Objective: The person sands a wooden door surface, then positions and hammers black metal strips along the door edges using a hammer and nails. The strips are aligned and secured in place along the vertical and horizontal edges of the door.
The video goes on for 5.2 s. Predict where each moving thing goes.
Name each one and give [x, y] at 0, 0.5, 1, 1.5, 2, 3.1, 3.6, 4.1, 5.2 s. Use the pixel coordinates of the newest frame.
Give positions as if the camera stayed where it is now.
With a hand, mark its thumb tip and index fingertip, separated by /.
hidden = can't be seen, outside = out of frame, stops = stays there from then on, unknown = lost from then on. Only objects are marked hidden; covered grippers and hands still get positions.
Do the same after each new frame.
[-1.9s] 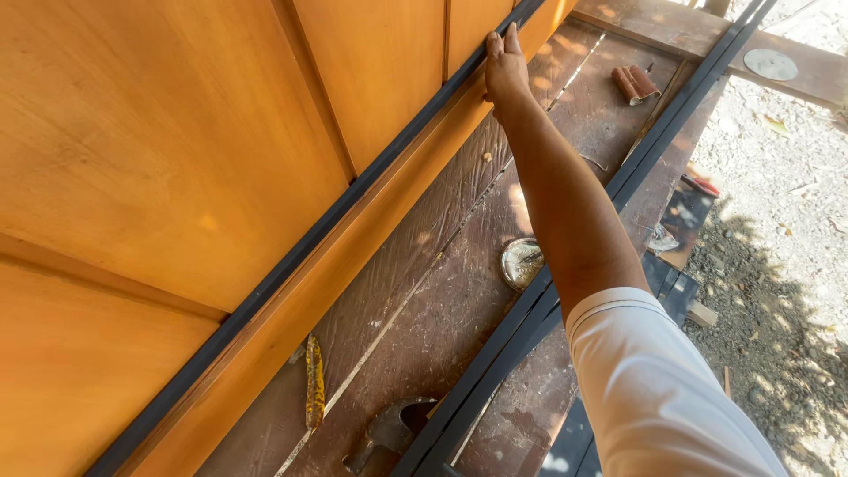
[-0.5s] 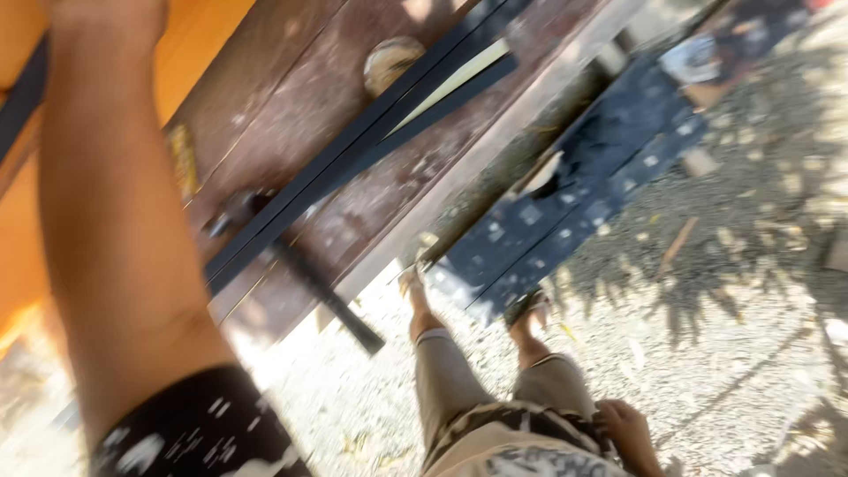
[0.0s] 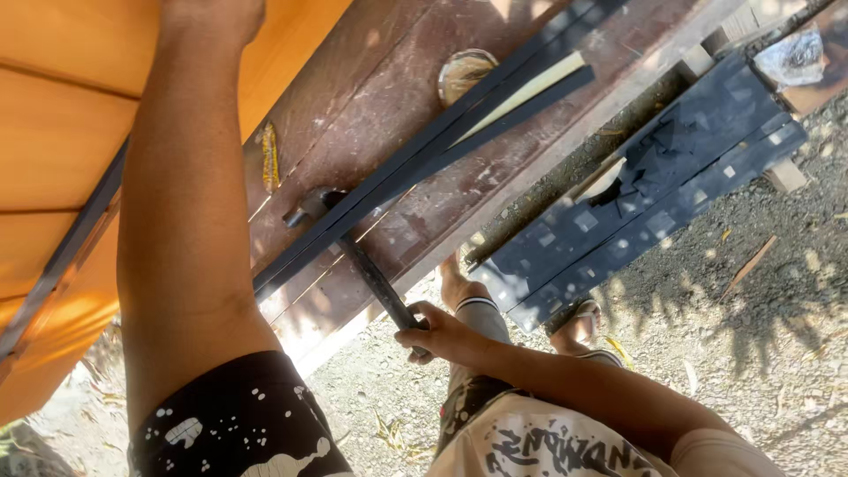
claw hammer with black handle: [360, 260] [331, 182] [324, 179] [359, 242] outside outside outside hidden hidden
right hand: [395, 337]/[399, 320] [254, 202]/[279, 176] [306, 29]/[323, 75] [440, 113]/[430, 167] outside outside outside outside outside

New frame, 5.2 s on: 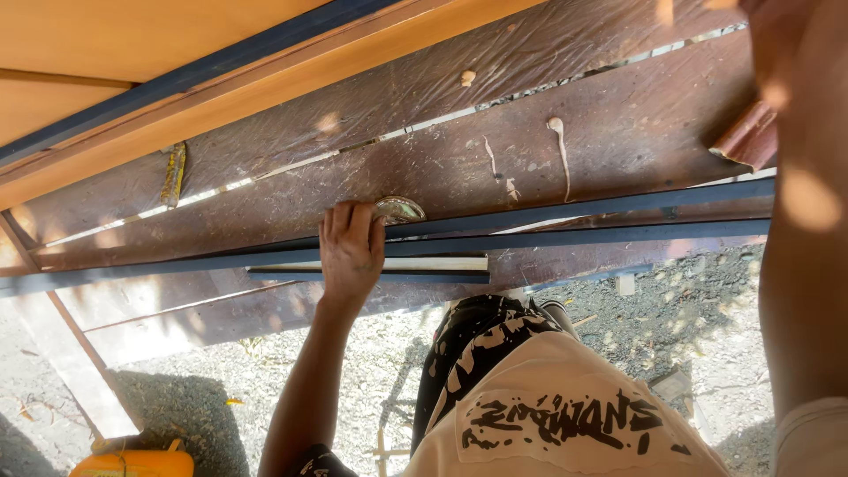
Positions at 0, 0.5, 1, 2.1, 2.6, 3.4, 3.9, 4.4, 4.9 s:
small round tin of nails: [396, 215] [424, 175] [454, 163] [442, 169] stops
small metal nail: hidden hidden hidden hidden hidden [709, 200] outside outside outside
left hand: [382, 218]/[378, 212] [399, 156]/[395, 152] [461, 167]/[458, 160] [451, 168]/[440, 155] [439, 169]/[441, 161] [712, 196]/[734, 176] outside outside outside
right hand: outside/[752, 7] [667, 233]/[657, 238] [764, 264]/[743, 265] outside unknown

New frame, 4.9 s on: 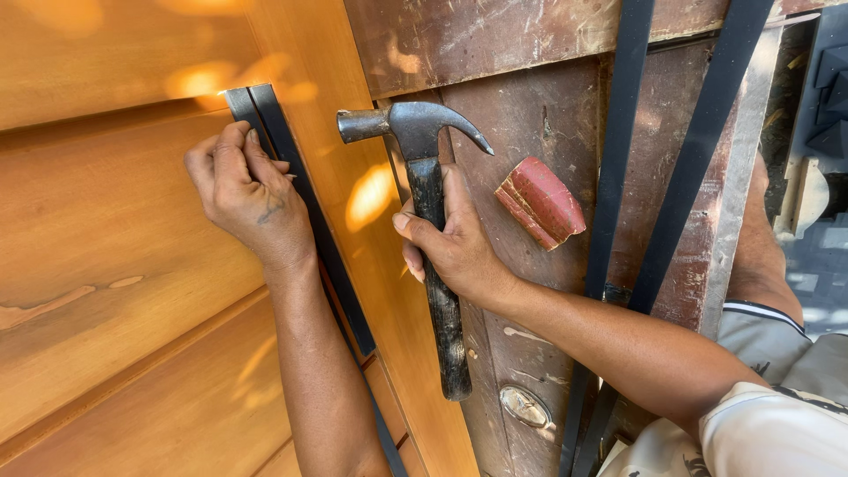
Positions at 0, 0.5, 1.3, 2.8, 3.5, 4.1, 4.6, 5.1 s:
claw hammer with black handle: [429, 219] [418, 210] [345, 185] [383, 141] [409, 213] [362, 195] [365, 176] [338, 187]
left hand: [247, 133]/[252, 121] [255, 130]/[253, 122] [257, 128]/[258, 124] [287, 179]/[268, 180] [298, 174]/[275, 179] [299, 175]/[281, 186] stops
right hand: [400, 219]/[418, 191] [394, 199]/[406, 183] [325, 184]/[337, 145] [345, 149]/[340, 64] [391, 199]/[395, 191] [346, 197]/[353, 182] [343, 183]/[346, 160] [315, 179]/[315, 161]

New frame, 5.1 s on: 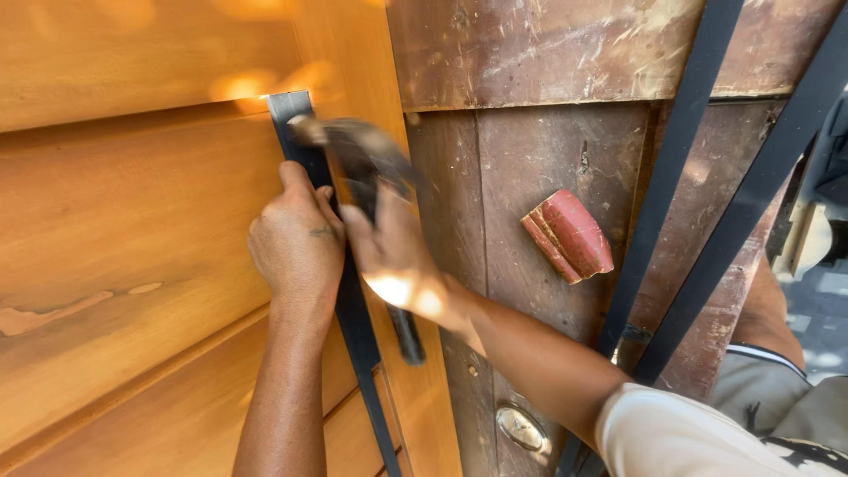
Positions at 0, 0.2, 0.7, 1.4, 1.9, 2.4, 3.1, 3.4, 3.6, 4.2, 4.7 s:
claw hammer with black handle: [374, 212] [398, 211] [361, 201] [442, 249] [409, 236] [378, 214] [347, 202] [354, 196] [368, 211] [362, 202] [559, 354]
left hand: [324, 182]/[306, 194] [321, 177]/[303, 188] [323, 182]/[304, 192] [323, 192]/[290, 197] [317, 220]/[307, 225] [318, 217]/[304, 224] [320, 211]/[304, 222] [323, 224]/[306, 226] [319, 222]/[305, 228] [324, 215]/[306, 217] [303, 207]/[298, 204]
right hand: [352, 202]/[352, 182] [360, 204]/[365, 165] [353, 203]/[360, 171] [430, 245]/[421, 222] [401, 243]/[394, 224] [359, 208]/[362, 186] [347, 207]/[350, 194] [349, 204]/[353, 183] [349, 217]/[355, 201] [350, 202]/[361, 199] [523, 361]/[520, 310]

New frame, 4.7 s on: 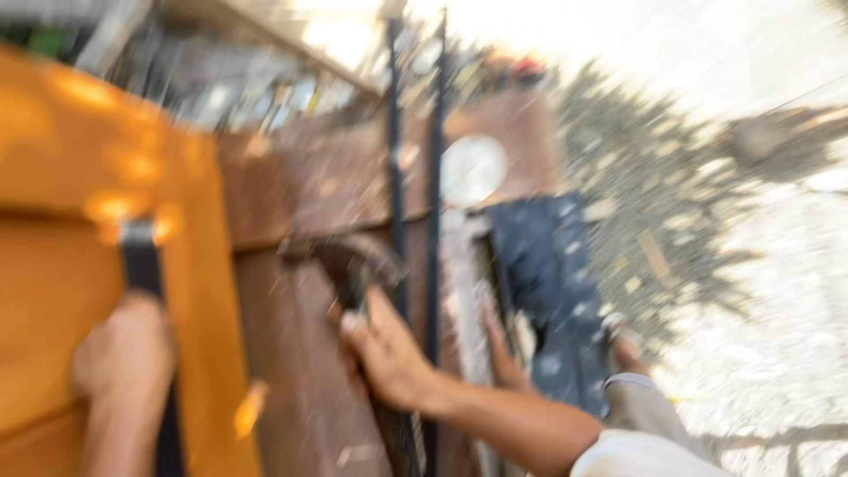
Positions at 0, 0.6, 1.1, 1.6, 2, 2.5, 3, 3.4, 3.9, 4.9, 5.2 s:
claw hammer with black handle: [368, 318] [617, 399] [652, 375] [579, 415] [600, 425] [575, 421] [553, 425] [441, 417] [417, 420] [363, 409] [358, 412]
small metal nail: hidden hidden hidden hidden hidden outside outside outside outside [218, 362] [218, 361]
left hand: [151, 313]/[142, 315] [157, 309]/[126, 304] outside outside outside outside outside outside outside [213, 363]/[213, 357] [216, 365]/[214, 361]
right hand: [347, 317]/[344, 305] [587, 411]/[565, 371] [628, 390]/[636, 390] [566, 435]/[572, 426] [582, 444]/[583, 439] [557, 442]/[568, 442] [536, 443]/[543, 433] [430, 446]/[437, 424] [395, 443]/[403, 424] [340, 423]/[349, 407] [334, 425]/[342, 409]

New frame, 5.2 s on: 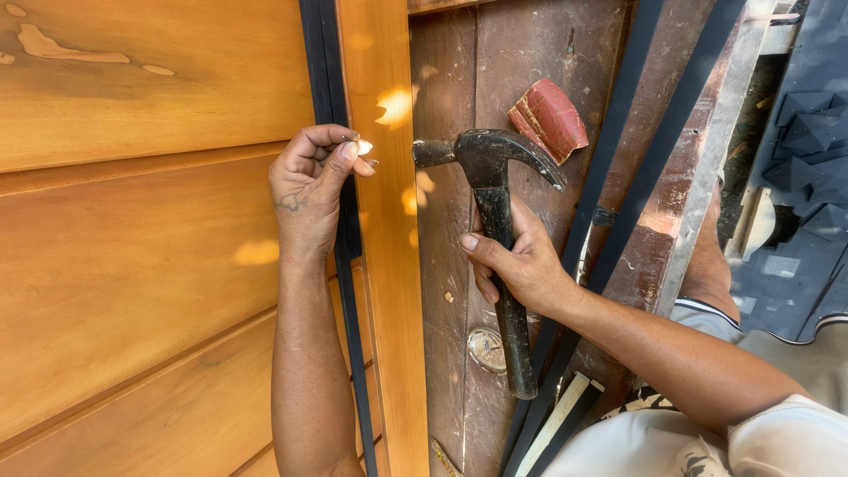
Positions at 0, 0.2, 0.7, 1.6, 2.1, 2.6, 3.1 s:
claw hammer with black handle: [496, 236] [488, 227] [457, 204] [398, 194] [394, 189] [385, 187] [453, 193]
small metal nail: [358, 139] [357, 135] [334, 109] stops
left hand: [354, 142]/[353, 137] [350, 137]/[351, 132] [326, 110]/[332, 101] [324, 116]/[332, 112] [320, 112]/[328, 110] [316, 123]/[327, 120] [344, 164]/[313, 173]
right hand: [466, 241]/[478, 227] [459, 235]/[465, 209] [429, 205]/[440, 195] [393, 181]/[386, 189] [387, 178]/[382, 171] [380, 187]/[374, 178] [449, 185]/[435, 184]

